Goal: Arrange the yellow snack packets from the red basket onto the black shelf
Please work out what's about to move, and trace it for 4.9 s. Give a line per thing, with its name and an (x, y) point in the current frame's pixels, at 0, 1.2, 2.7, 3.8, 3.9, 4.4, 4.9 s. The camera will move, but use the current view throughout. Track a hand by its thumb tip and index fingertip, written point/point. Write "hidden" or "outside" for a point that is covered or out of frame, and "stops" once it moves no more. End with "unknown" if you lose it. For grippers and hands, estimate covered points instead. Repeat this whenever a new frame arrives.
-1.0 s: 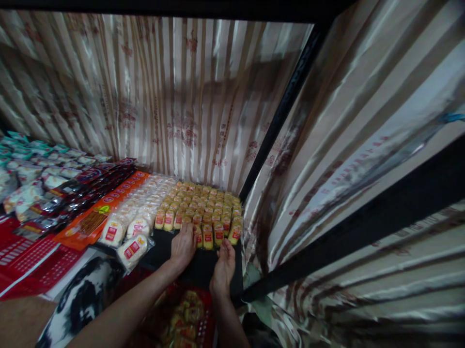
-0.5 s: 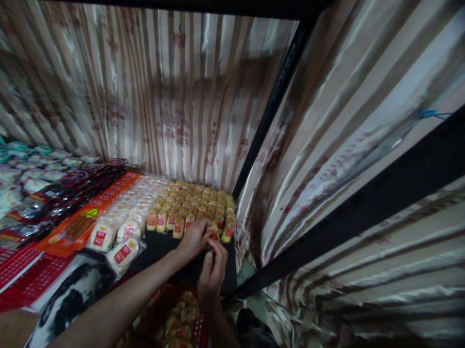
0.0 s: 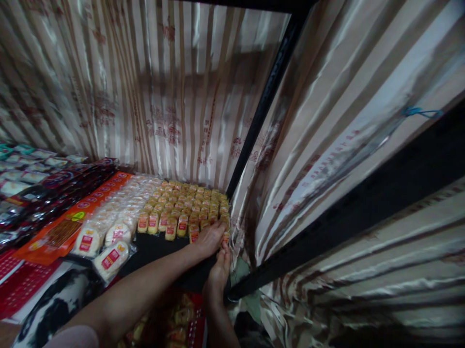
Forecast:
left hand: (221, 236)/(226, 232) (205, 235)/(208, 221) (188, 251)/(190, 243) (193, 239)/(194, 235) (193, 239)/(194, 237) (194, 240)/(196, 241) (196, 240)/(200, 240)
right hand: (223, 250)/(223, 242) (222, 252)/(222, 245) (217, 250)/(218, 243) (203, 246)/(201, 240) (205, 246)/(203, 239) (218, 248)/(221, 239) (215, 247)/(218, 238)

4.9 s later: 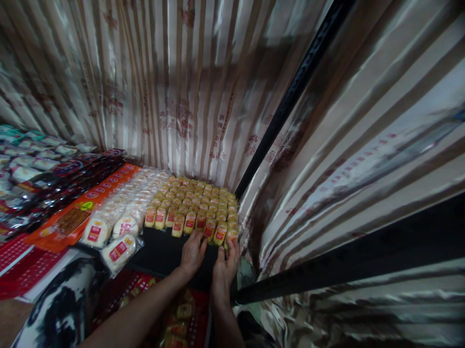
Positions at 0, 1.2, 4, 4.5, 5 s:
white rice cracker packet: (119, 251) (127, 246) (123, 236) stops
yellow snack packet: hidden hidden hidden (144, 277) (160, 244)
left hand: (204, 240)/(208, 239) (127, 258)/(124, 246) unknown
right hand: (224, 249)/(227, 239) (192, 242)/(194, 237) (155, 313)/(145, 314) (151, 282)/(160, 264) (154, 250)/(162, 242)

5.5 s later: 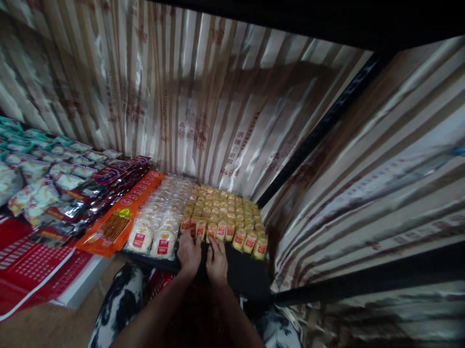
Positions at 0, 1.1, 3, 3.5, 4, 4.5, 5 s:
yellow snack packet: hidden hidden hidden (196, 304) (210, 300) (228, 282) (235, 276)
right hand: (211, 248)/(208, 237) (214, 249)/(211, 237) (191, 289)/(192, 284) (201, 306)/(196, 296) (222, 312)/(217, 297) (240, 295)/(237, 277) (242, 291)/(241, 273)

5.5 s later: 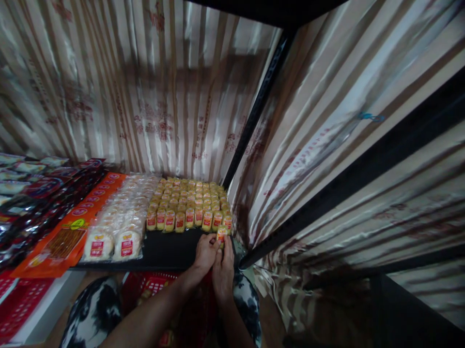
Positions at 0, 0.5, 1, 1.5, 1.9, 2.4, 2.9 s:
yellow snack packet: (222, 235) (228, 225) stops
left hand: (217, 242)/(218, 238) (223, 235)/(223, 229) (219, 233)/(220, 227) (216, 240)/(219, 233) (216, 235)/(219, 227) stops
right hand: (221, 250)/(225, 236) (229, 241)/(232, 231) (226, 238)/(228, 229) stops

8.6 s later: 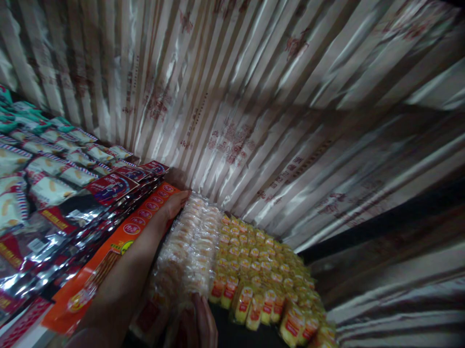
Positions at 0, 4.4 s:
white rice cracker packet: (183, 324) (185, 334)
left hand: (190, 191)/(192, 194) outside
right hand: (185, 326)/(184, 313) outside

